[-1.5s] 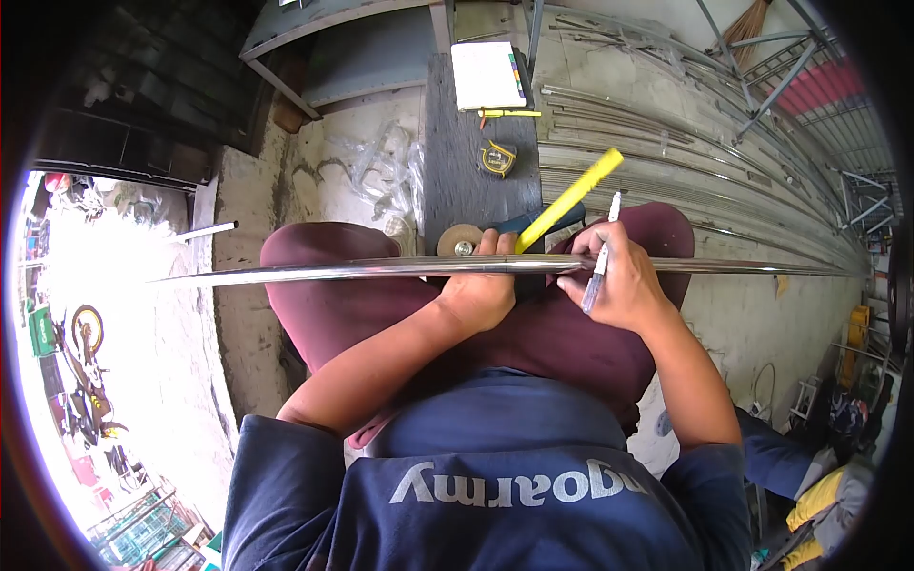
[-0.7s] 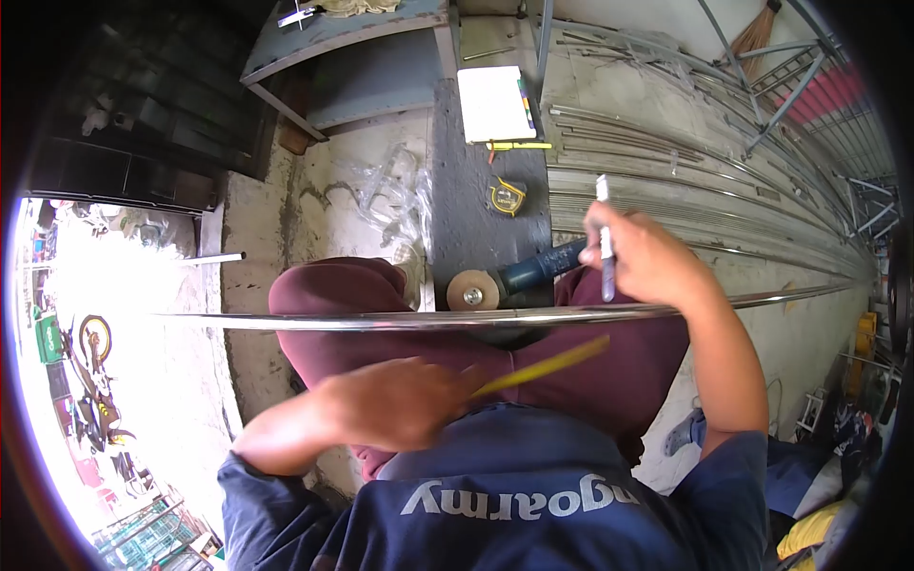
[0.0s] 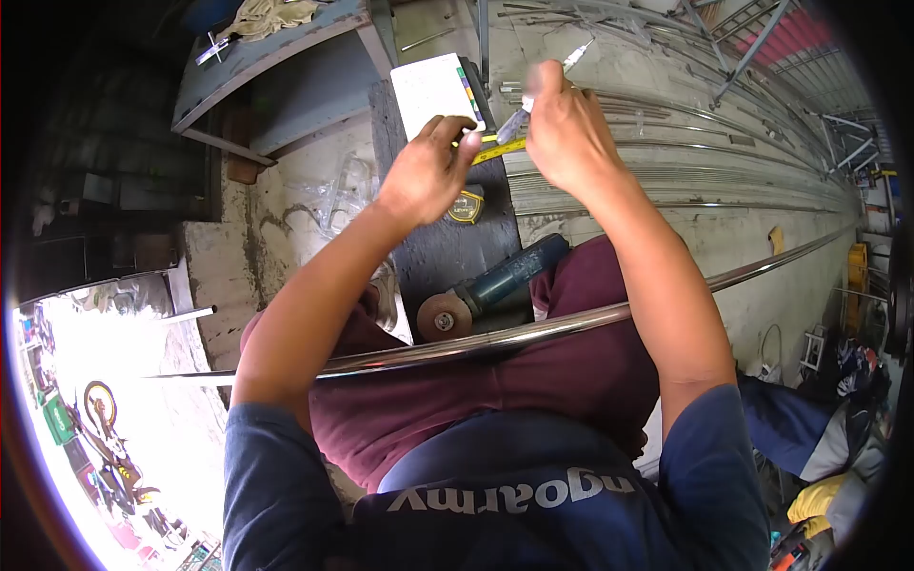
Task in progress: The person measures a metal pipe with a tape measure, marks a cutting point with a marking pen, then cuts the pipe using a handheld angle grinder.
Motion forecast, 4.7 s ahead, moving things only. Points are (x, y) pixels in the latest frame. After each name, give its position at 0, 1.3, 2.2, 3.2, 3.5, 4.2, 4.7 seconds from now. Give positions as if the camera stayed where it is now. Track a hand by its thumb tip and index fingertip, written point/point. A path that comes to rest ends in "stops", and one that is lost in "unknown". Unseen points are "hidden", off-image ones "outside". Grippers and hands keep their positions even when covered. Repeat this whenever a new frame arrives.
long shiny steel pipe: (464, 347) (464, 347) (464, 347) (405, 333) (409, 249) (497, 214) (476, 216)
white marking pen: (543, 93) (579, 124) (443, 164) hidden hidden hidden hidden
yellow and black tape measure: (464, 206) (464, 206) (461, 207) (442, 164) stops
left hand: (477, 142)/(470, 123) (500, 168)/(489, 142) (421, 176)/(414, 161) (321, 362)/(310, 346) (312, 291)/(289, 289) (359, 252)/(352, 222) (451, 278)/(433, 241)
right hand: (540, 108)/(540, 87) (598, 94)/(595, 118) (475, 233)/(469, 186) (580, 298)/(600, 304) (613, 226)/(625, 218) (585, 208)/(589, 202) (558, 212)/(563, 206)

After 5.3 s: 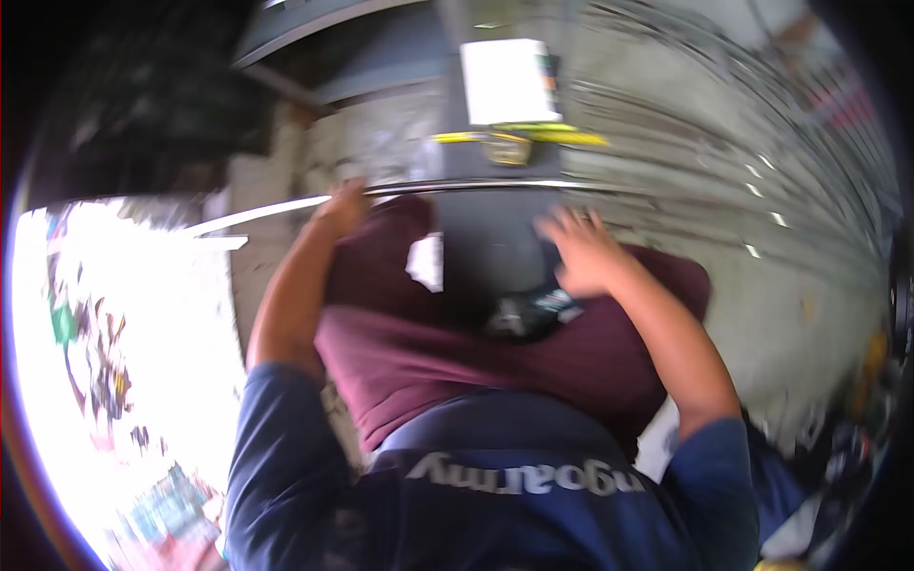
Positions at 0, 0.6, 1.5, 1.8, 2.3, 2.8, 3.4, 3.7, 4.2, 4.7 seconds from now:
long shiny steel pipe: (464, 184) (428, 187) (528, 185) (523, 184) (524, 183) (539, 193) (538, 190) stops
blue angle grinder: (536, 310) (609, 214) (645, 242) (639, 249) (638, 265) (617, 278) (615, 279) (612, 280) stops
left hand: (369, 201)/(360, 189) (396, 195)/(380, 179) (474, 193)/(468, 182) (426, 178)/(400, 180) (439, 178)/(423, 199) (445, 197)/(425, 201) (453, 185)/(422, 201) (452, 180)/(435, 203) stops
right hand: (566, 272)/(545, 223) (575, 199)/(580, 174) (663, 222)/(648, 211) (654, 232)/(641, 218) (641, 234)/(640, 222) (621, 246)/(620, 236) (636, 225)/(621, 228) (600, 252)/(612, 228) stops

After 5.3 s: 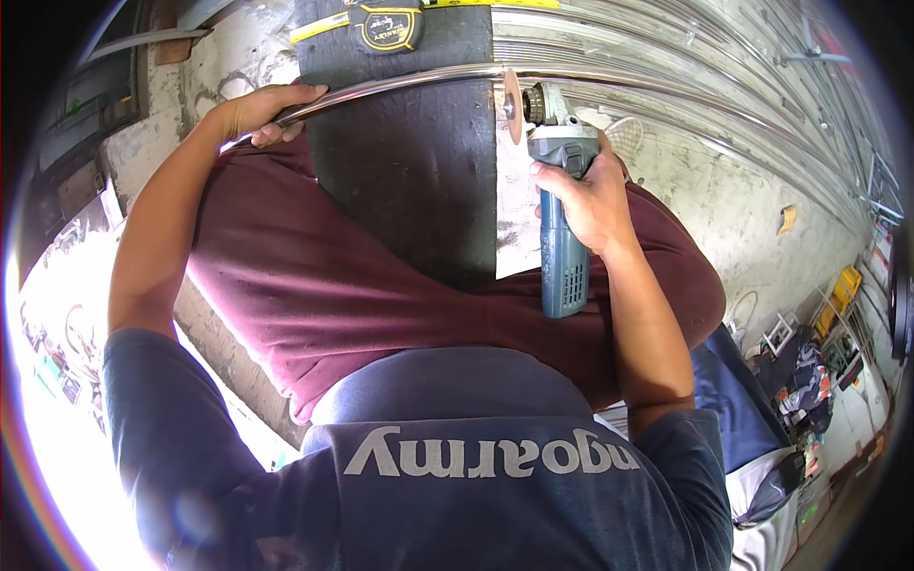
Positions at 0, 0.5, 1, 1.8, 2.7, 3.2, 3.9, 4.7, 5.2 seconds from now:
long shiny steel pipe: (436, 73) (431, 76) (427, 77) (424, 80) (419, 84) (418, 86) (418, 89) (394, 98) (392, 101)
left hand: (321, 86)/(287, 129) (323, 85)/(289, 134) (316, 90)/(288, 133) (320, 96)/(280, 142) (322, 104)/(284, 142) (318, 109)/(291, 135) (319, 123)/(294, 130) (320, 126)/(289, 129) (324, 133)/(290, 130)

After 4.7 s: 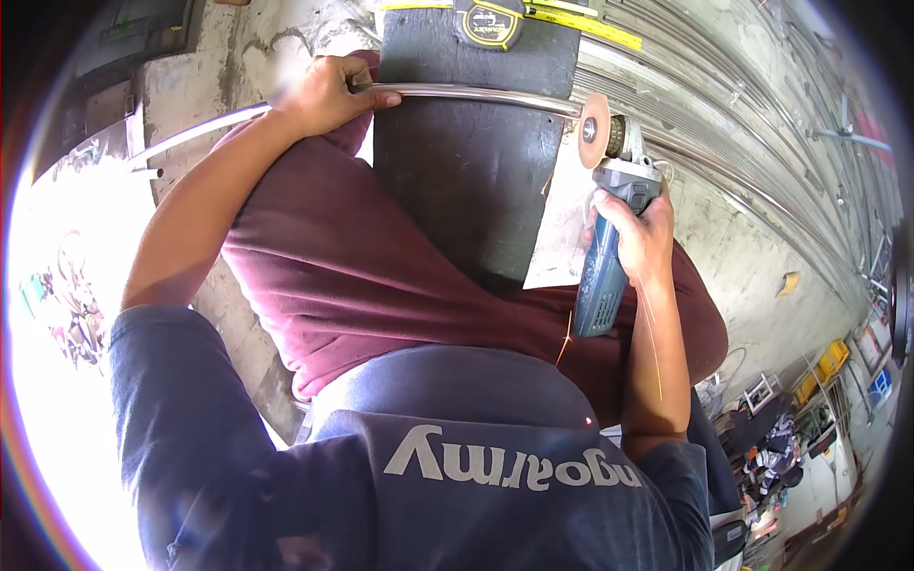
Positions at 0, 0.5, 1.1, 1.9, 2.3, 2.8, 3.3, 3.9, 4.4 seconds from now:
long shiny steel pipe: (471, 93) (469, 95) (464, 95) (469, 100) (470, 101) (505, 84) (507, 80) (504, 78) (495, 79)
blue angle grinder: (614, 214) (615, 214) (613, 213) (613, 214) (616, 215) (644, 225) (620, 225) (609, 217) (611, 215)
left hand: (392, 100)/(357, 95) (396, 108)/(357, 96) (394, 110)/(361, 90) (392, 117)/(356, 94) (391, 117)/(354, 95) (397, 96)/(361, 70) (412, 74)/(355, 100) stops
right hand: (599, 193)/(615, 173) (600, 192)/(615, 175) (602, 191)/(608, 178) (601, 191)/(611, 176) (610, 194)/(617, 176) (636, 209)/(649, 186) (607, 210)/(630, 177) (593, 198)/(620, 167) (596, 192)/(616, 164)

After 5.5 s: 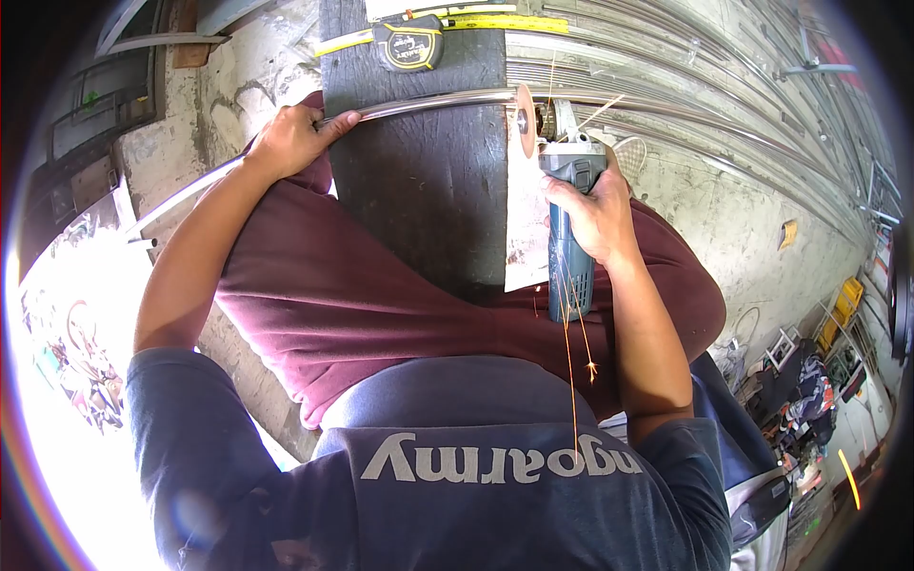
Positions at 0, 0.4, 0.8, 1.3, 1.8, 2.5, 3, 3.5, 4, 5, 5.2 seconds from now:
long shiny steel pipe: (428, 101) (428, 102) (428, 101) (430, 104) (414, 110) (398, 110) (373, 110) (340, 111) (326, 109) (246, 124) (241, 111)
blue angle grinder: (568, 200) (568, 199) (569, 199) (570, 200) (570, 198) (570, 198) (572, 196) (659, 192) (678, 188) (669, 164) (669, 165)
left hand: (358, 118)/(312, 143) (360, 122)/(312, 144) (360, 126)/(313, 143) (355, 128)/(313, 126) (353, 136)/(323, 119) (359, 131)/(314, 132) (358, 123)/(304, 140) (339, 111)/(314, 120) (349, 81)/(299, 125) (220, 146)/(209, 134) (218, 131)/(205, 122)
right hand: (548, 185)/(572, 147) (548, 183)/(573, 147) (548, 183)/(573, 146) (548, 183)/(571, 147) (547, 182)/(573, 144) (547, 183)/(572, 147) (551, 182)/(573, 146) (658, 178)/(652, 159) (684, 168)/(666, 149) (680, 131)/(661, 119) (687, 140)/(665, 129)

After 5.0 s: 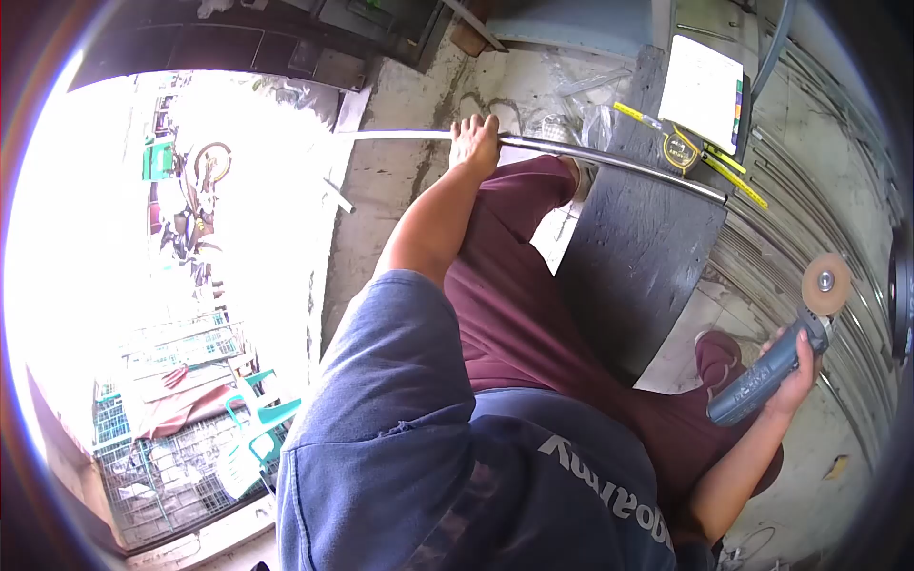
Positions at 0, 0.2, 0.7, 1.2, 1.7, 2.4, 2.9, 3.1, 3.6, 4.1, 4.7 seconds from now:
long shiny steel pipe: (521, 141) (516, 127) (546, 146) (563, 189) (505, 178) (544, 188) (584, 205) (603, 212) (623, 204) (627, 203) (625, 213)
blue angle grinder: (788, 350) (787, 351) (793, 337) (817, 387) (805, 403) (786, 383) (766, 376) (761, 374) (743, 363) (733, 363) (729, 365)
left hand: (492, 140)/(487, 125) (490, 127)/(484, 112) (492, 142)/(486, 136) (497, 194)/(490, 190) (554, 212)/(556, 192) (566, 212)/(558, 201) (648, 265)/(653, 224) (710, 286)/(711, 259) (716, 256)/(735, 230) (718, 257)/(736, 228) (719, 274)/(731, 255)
right hand: (804, 330)/(797, 317) (805, 338)/(796, 326) (806, 324)/(797, 317) (834, 389)/(832, 360) (822, 402)/(814, 383) (804, 368)/(795, 354) (776, 362)/(777, 353) (768, 357)/(774, 348) (745, 341)/(758, 332) (733, 341)/(748, 329) (729, 344)/(743, 330)

